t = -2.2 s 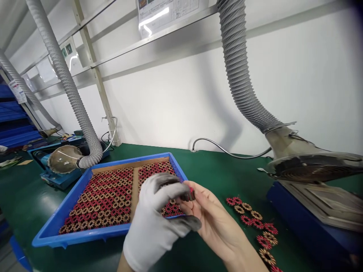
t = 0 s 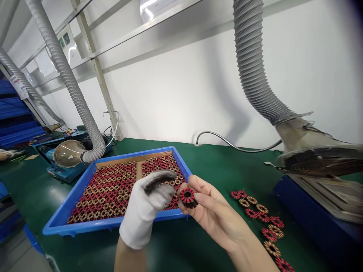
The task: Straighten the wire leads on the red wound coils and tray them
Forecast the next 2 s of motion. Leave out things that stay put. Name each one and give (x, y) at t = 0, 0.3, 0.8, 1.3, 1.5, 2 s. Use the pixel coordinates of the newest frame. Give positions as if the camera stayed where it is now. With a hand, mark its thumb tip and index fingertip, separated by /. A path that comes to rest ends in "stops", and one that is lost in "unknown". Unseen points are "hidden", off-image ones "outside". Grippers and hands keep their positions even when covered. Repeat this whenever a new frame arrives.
left hand: (173, 186)/(174, 177) (172, 188)/(176, 187) (185, 199)/(200, 199) (185, 195)/(187, 180) (188, 192)/(185, 187) (193, 208)/(188, 179)
right hand: (192, 193)/(200, 194) (196, 189)/(202, 192) (183, 204)/(184, 176) (195, 194)/(188, 182) (193, 195)/(185, 182) (196, 189)/(190, 186)

